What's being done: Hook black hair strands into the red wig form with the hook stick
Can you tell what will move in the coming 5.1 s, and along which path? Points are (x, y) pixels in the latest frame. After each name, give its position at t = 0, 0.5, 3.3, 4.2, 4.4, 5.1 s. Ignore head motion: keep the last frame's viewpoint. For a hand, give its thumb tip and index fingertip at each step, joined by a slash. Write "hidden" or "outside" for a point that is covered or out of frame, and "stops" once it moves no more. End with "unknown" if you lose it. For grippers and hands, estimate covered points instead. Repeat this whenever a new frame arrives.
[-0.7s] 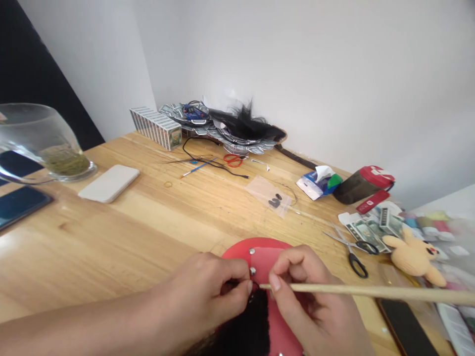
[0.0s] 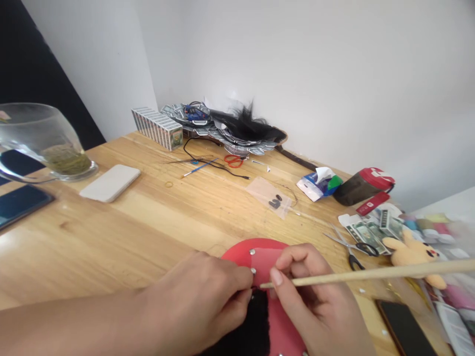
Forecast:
wooden hook stick: (367, 275) (359, 266) (350, 296) (356, 285) (355, 280) (355, 293)
left hand: (238, 291)/(242, 311) (233, 296)/(222, 316) (231, 264)/(244, 285) (230, 263)/(238, 289) (230, 265)/(238, 290) (231, 257)/(236, 283)
right hand: (277, 265)/(276, 277) (272, 263)/(271, 272) (269, 279)/(268, 293) (272, 276)/(271, 295) (272, 276)/(274, 296) (270, 278)/(267, 297)

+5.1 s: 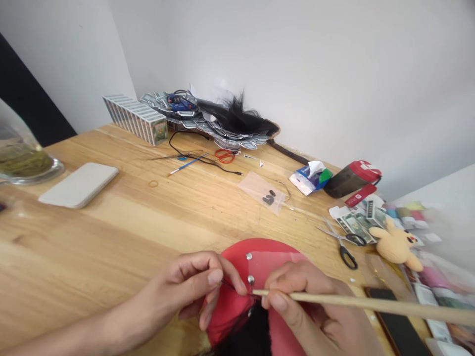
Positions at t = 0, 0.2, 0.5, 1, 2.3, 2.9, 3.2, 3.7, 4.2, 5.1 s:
wooden hook stick: (364, 304) (364, 297) (363, 289) (363, 279) (365, 290) (411, 300) (431, 304) (420, 323) outside (291, 296)
thin bunch of black hair strands: (248, 294) (247, 294) (247, 297) (247, 301) (232, 281) (153, 218) (148, 188) hidden hidden hidden
left hand: (225, 268)/(232, 295) (223, 264)/(233, 291) (223, 273)/(232, 299) (225, 278)/(236, 306) (225, 271)/(206, 293) (143, 217)/(133, 231) (146, 185)/(146, 199) (216, 313)/(226, 329) (224, 331)/(221, 332) (217, 330)/(214, 349)
right hand: (269, 289)/(267, 311) (270, 286)/(268, 310) (270, 288)/(268, 309) (267, 284)/(273, 307) (278, 272)/(280, 307) (279, 275)/(285, 316) (278, 277)/(279, 310) (269, 283)/(269, 310) (270, 298)/(258, 313) (295, 282)/(272, 282)

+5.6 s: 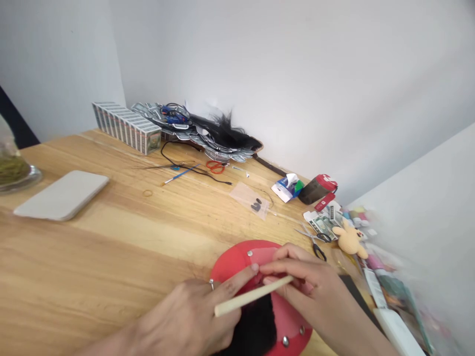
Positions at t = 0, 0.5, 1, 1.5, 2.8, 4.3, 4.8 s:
wooden hook stick: (256, 294) (238, 281) (229, 266) (232, 259) (243, 270) (379, 244) (258, 256)
left hand: (228, 303)/(241, 315) (228, 310)/(234, 321) (218, 317)/(236, 317) (216, 317)/(234, 317) (222, 318)/(234, 322) unknown
right hand: (268, 276)/(253, 276) (267, 272)/(266, 290) (268, 271)/(277, 294) (266, 282)/(283, 288) (268, 272)/(277, 285) (347, 243)/(334, 250) (264, 290)/(254, 276)

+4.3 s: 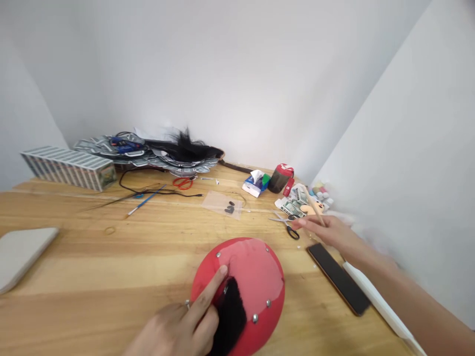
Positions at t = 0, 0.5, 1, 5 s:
wooden hook stick: (317, 212) (217, 256) (215, 263) (237, 335)
right hand: (295, 219)/(292, 228) (224, 284)/(215, 275) (228, 268)/(231, 273) (218, 318)/(215, 307)

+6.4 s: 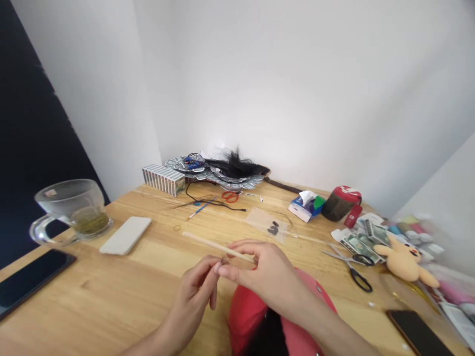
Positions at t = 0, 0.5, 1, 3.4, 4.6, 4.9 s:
wooden hook stick: (220, 247) (240, 225) (255, 201) (222, 238) (223, 269) (220, 275)
thin bunch of black hair strands: (225, 260) (229, 255) (218, 224) (206, 179) (228, 213) (237, 236)
left hand: (224, 262)/(229, 274) (220, 259)/(228, 269) (199, 223)/(195, 234) (204, 171)/(206, 183) (234, 208)/(232, 213) (242, 239)/(243, 241)
right hand: (223, 266)/(224, 256) (238, 255)/(237, 258) (243, 227)/(250, 230) (253, 244)/(238, 241) (235, 265)/(236, 267) (231, 267)/(232, 267)

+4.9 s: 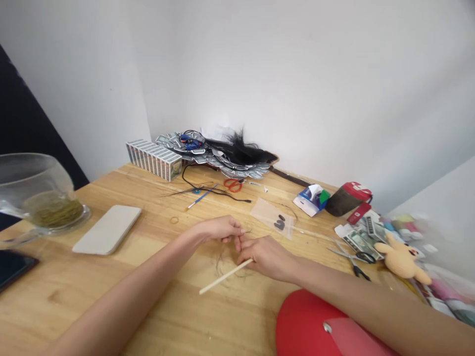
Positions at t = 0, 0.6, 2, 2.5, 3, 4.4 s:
wooden hook stick: (226, 276) (246, 249) (167, 318) hidden hidden (266, 305)
thin bunch of black hair strands: (244, 232) (250, 243) (240, 194) (258, 205) (297, 276) (289, 283)
wispy tangle of stray hair: (228, 269) (228, 269) (215, 266) outside hidden hidden
left hand: (251, 237)/(250, 238) (251, 250)/(250, 250) (243, 189)/(237, 202) (258, 200)/(254, 218) (288, 277)/(284, 309) (289, 277)/(277, 298)
right hand: (239, 267)/(239, 267) (256, 251)/(259, 249) (215, 324)/(206, 274) outside outside (294, 291)/(267, 277)

